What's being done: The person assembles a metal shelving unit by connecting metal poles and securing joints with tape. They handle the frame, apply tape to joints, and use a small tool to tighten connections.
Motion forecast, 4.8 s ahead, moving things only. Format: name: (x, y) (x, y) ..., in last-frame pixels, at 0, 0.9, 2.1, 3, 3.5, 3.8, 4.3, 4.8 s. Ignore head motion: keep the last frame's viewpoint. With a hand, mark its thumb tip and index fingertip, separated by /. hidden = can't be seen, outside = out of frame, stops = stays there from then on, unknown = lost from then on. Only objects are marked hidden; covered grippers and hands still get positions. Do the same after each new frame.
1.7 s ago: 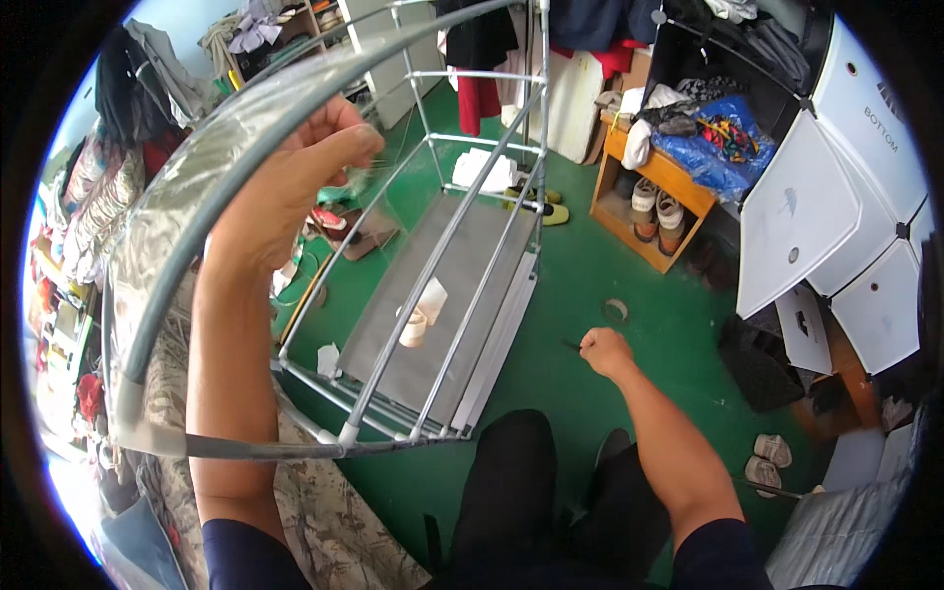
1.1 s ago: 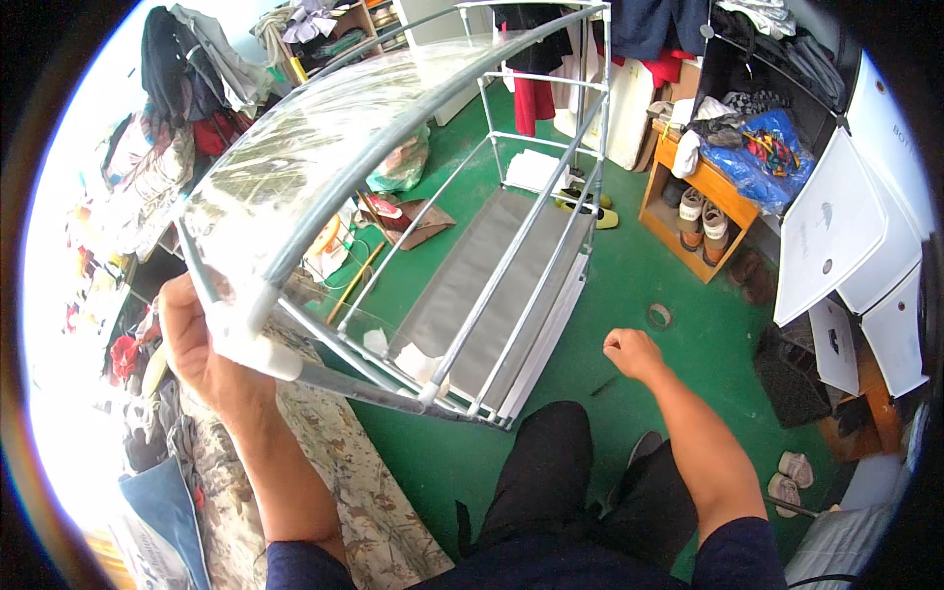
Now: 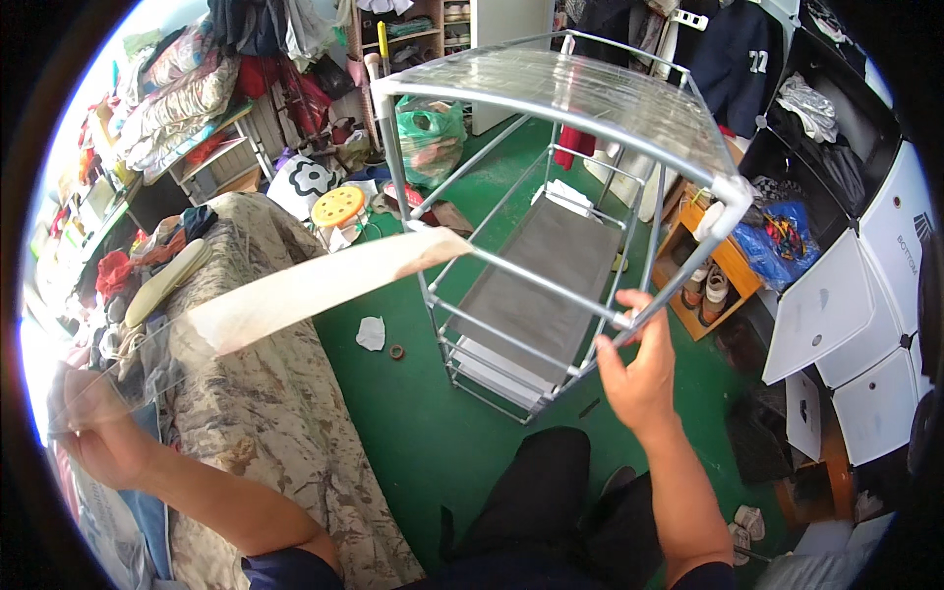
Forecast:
gray metal shelving rack: (543, 236) (611, 239) (615, 253) stops
clear tape strip with curled paper backing: (273, 302) (424, 422) (555, 389) (611, 351) (608, 356) stops
wrinkled silvery piece of tape: hidden (547, 258) (547, 258) (543, 256) (539, 254) (535, 255) (529, 253) (496, 274)
left hand: (59, 423)/(64, 421) (421, 362)/(411, 358) (560, 375)/(570, 356) (527, 305)/(522, 301) (527, 295)/(520, 296) (529, 296)/(520, 290) (527, 296)/(522, 289) (506, 293)/(504, 289)
right hand: (604, 340)/(627, 296) (707, 279)/(728, 247) (585, 373)/(589, 371) (622, 314)/(637, 325) (624, 310)/(649, 312) (628, 315)/(651, 306) (585, 321)/(591, 309) (574, 330)/(578, 318)

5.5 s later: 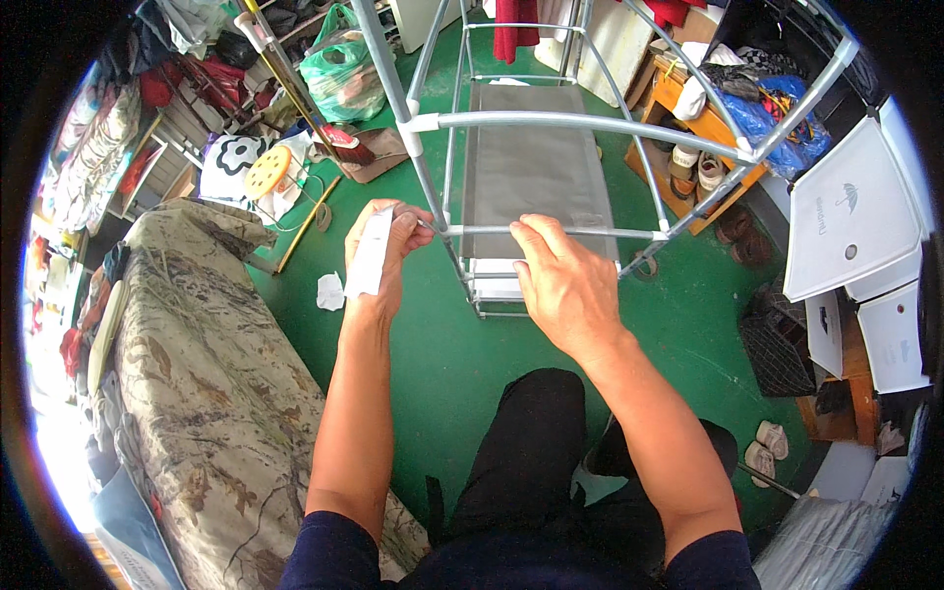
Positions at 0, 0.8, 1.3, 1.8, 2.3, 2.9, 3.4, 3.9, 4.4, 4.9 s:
wrinkled silvery piece of tape: (370, 251) (461, 336) (520, 371) (504, 359) (516, 338) (519, 350) (518, 356) (535, 376) (552, 355) (575, 340)
left hand: (409, 214)/(409, 210) (462, 336)/(462, 329) (521, 390)/(527, 359) (492, 370)/(509, 355) (513, 372)/(499, 334) (508, 367)/(505, 358) (502, 349)/(501, 347) (509, 358)/(513, 355) (507, 353)/(506, 348) (428, 235)/(417, 209)
right hand: (527, 261)/(523, 233) (511, 341)/(508, 300) (531, 352)/(523, 336) (528, 357)/(528, 353) (524, 353)/(523, 362) (534, 361)/(534, 359) (529, 370)/(533, 354) (527, 362)/(528, 346) (548, 347)/(544, 332) (582, 337)/(573, 327)

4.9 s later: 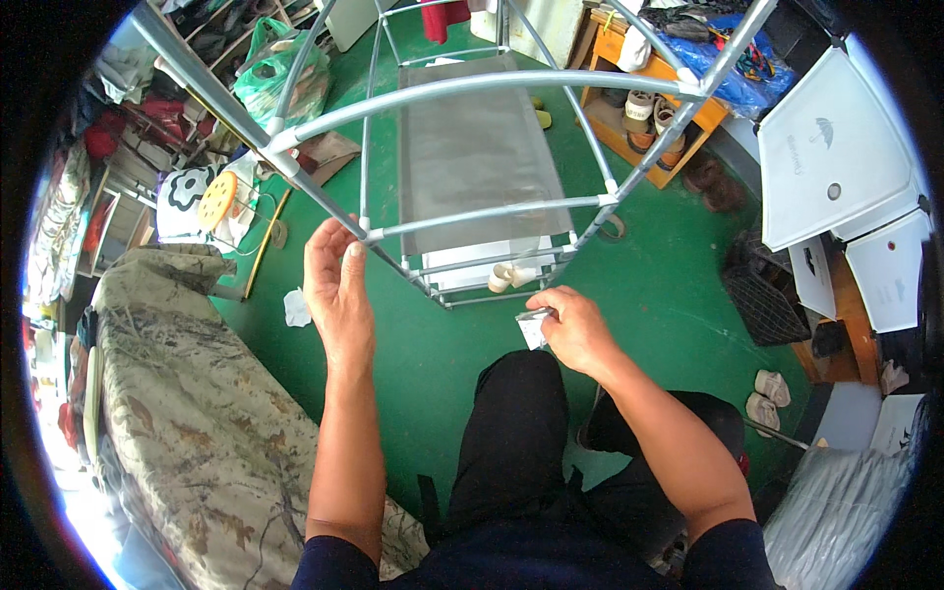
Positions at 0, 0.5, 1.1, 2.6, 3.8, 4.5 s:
gray metal shelving rack: (479, 124) (479, 124) (484, 126) (501, 71) (477, 63) (469, 36)
clear tape strip with curled paper backing: (518, 267) (518, 267) (518, 267) (541, 308) (630, 312) (619, 304)
wrinkled silvery piece of tape: (534, 326) hidden hidden hidden hidden (523, 383)
left hand: (354, 243)/(341, 218) (363, 220)/(370, 218) (359, 226)/(359, 207) (387, 233)/(381, 218) (256, 161)/(264, 150) (267, 165)/(268, 162)
right hand: (546, 318)/(535, 309) (541, 333)/(540, 323) (605, 306)/(610, 300) (541, 265)/(540, 264) (649, 259)/(637, 234) (600, 258)/(572, 234)

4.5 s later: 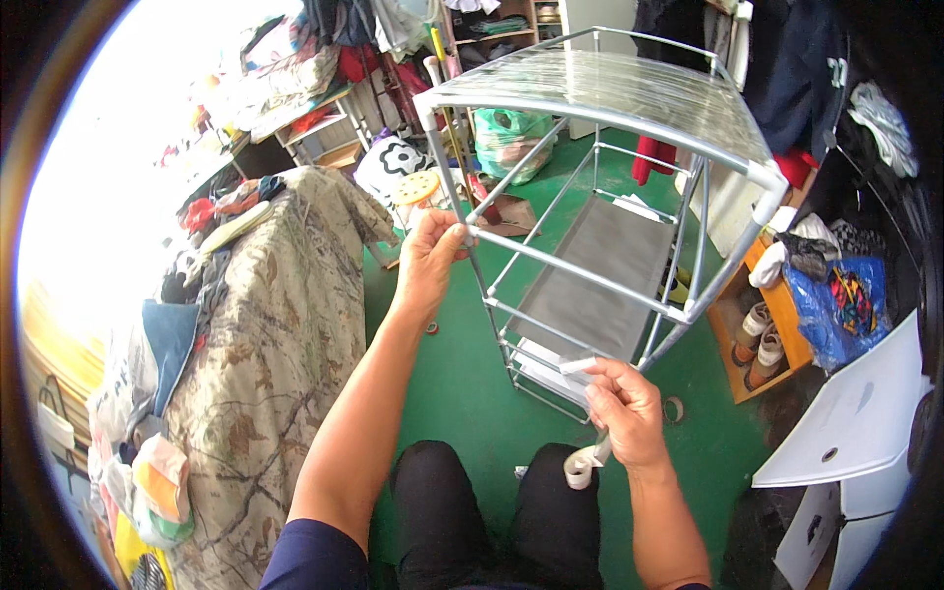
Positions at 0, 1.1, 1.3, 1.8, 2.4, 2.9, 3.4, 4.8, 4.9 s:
gray metal shelving rack: (590, 229) (557, 223) stops
clear tape strip with curled paper backing: (597, 440) (527, 386) (527, 385) (526, 370) (490, 392) (474, 350) (471, 332) (480, 310) (480, 311)
left hand: (461, 227)/(462, 226) (473, 298)/(487, 294) (475, 308)/(476, 292) (475, 306)/(474, 303) (462, 318)/(462, 317) (455, 264)/(456, 260) (458, 231)/(449, 221) (460, 217)/(449, 211) (460, 217)/(449, 211)
right hand: (587, 392)/(581, 369) (508, 351)/(505, 328) (509, 348)/(506, 329) (511, 347)/(514, 340) (482, 374)/(484, 371) (469, 340)/(472, 330) (467, 309)/(475, 296) (474, 277)/(489, 270) (474, 277)/(489, 270)

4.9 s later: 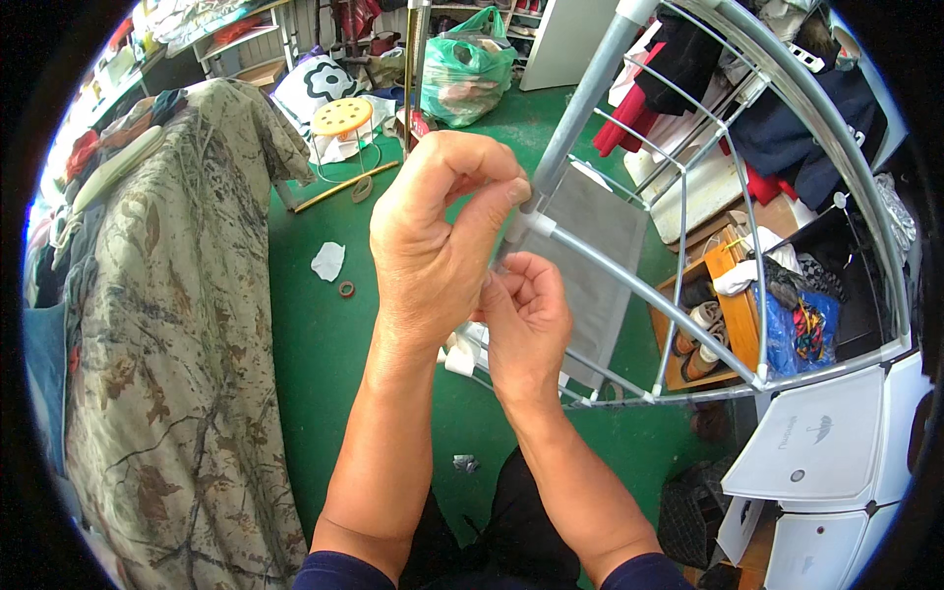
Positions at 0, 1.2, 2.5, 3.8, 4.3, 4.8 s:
clear tape strip with curled paper backing: (475, 317) (476, 324) (478, 324) (474, 324) (474, 291) (498, 290)
small dark blade: hidden hidden hidden hidden (610, 427) (546, 428)
left hand: (508, 185)/(502, 173) (524, 198)/(510, 165) (507, 232)/(471, 152) (496, 236)/(465, 169) (466, 220)/(434, 164) (483, 235)/(456, 174)
right hand: (480, 271)/(499, 260) (480, 268)/(497, 260) (477, 264)/(493, 254) (476, 290)/(496, 274) (488, 393)/(522, 368) (550, 435)/(552, 423)

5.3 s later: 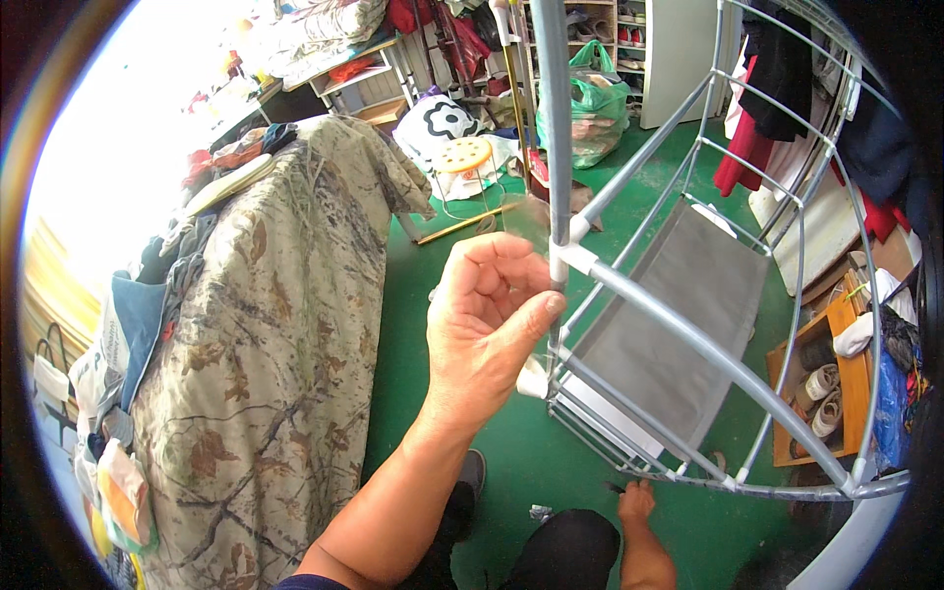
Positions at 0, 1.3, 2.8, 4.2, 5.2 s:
clear tape strip with curled paper backing: (531, 317) (531, 330) (541, 330) (557, 318) (561, 327)
small dark blade: (615, 488) (636, 495) (625, 494) (546, 300) (550, 321)
left hand: (560, 301)/(526, 244) (556, 314)/(541, 292) (553, 305)/(545, 289) (550, 294)/(547, 306) (556, 321)/(547, 321)
right hand: (623, 495)/(634, 485) (609, 501)/(620, 503) (623, 507)/(628, 503) (590, 351)/(569, 329) (592, 360)/(585, 345)

